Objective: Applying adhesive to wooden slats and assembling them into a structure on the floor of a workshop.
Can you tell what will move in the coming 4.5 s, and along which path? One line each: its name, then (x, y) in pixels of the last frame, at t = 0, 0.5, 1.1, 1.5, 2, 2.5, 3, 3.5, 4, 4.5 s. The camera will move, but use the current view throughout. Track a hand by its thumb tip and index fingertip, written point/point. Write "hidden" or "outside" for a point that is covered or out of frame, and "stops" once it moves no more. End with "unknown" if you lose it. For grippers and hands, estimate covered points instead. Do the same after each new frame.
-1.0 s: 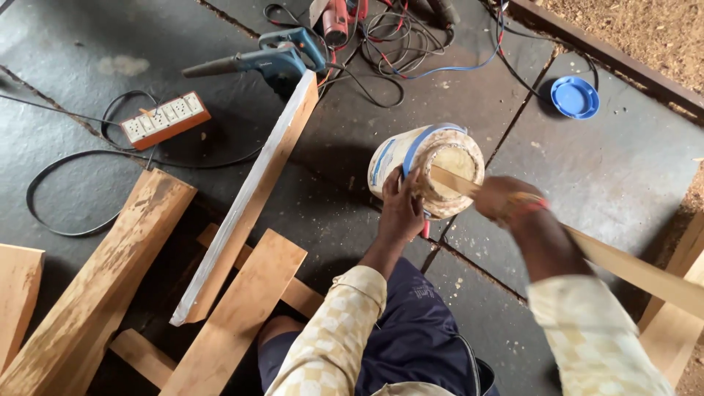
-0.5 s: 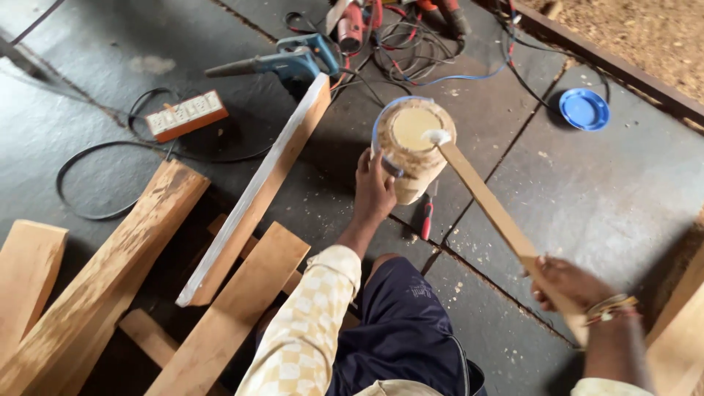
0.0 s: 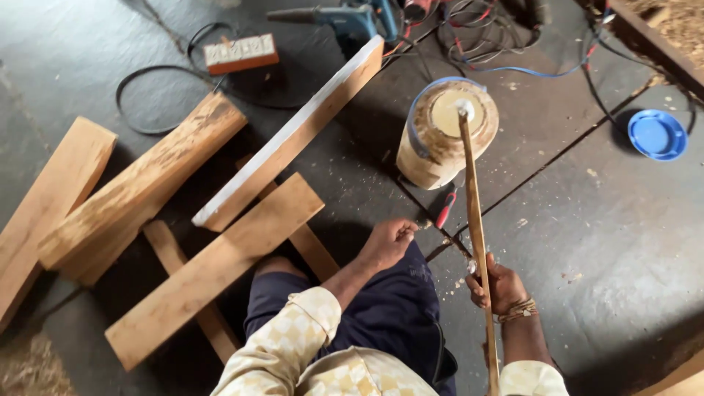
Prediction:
long wooden glue stick: (479, 240) (487, 244) (321, 238) (287, 250) (303, 248) (319, 238) (339, 228) (420, 211) (399, 235) (405, 250)
smooth light wooden plank: (216, 271) (216, 271) (216, 271) (216, 271) (216, 271) (216, 271) (212, 270) (213, 284) (209, 288) (213, 281)
left hand: (413, 233)/(415, 227) (388, 233)/(389, 226) (254, 279)/(255, 272) (219, 311)/(220, 305) (254, 265)/(256, 257) (249, 282)/(251, 276) (209, 272)/(192, 249) (209, 296)/(197, 285) (205, 294)/(193, 283) (197, 295)/(192, 288)
right hand: (491, 256)/(474, 273) (502, 247)/(483, 267) (344, 249)/(347, 264) (300, 261)/(316, 270) (316, 258)/(325, 272) (333, 247)/(342, 263) (358, 246)/(366, 268) (462, 242)/(467, 261) (422, 240)/(429, 237) (410, 256)/(416, 248)

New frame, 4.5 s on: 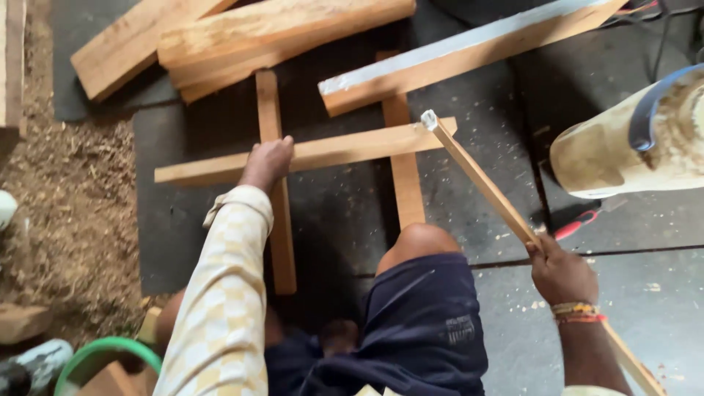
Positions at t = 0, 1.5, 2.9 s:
left hand: (288, 159)/(286, 149) (303, 169)/(298, 153) (296, 168)/(298, 146)
right hand: (531, 243)/(538, 238) (531, 270)/(539, 238) (590, 154)/(594, 131)

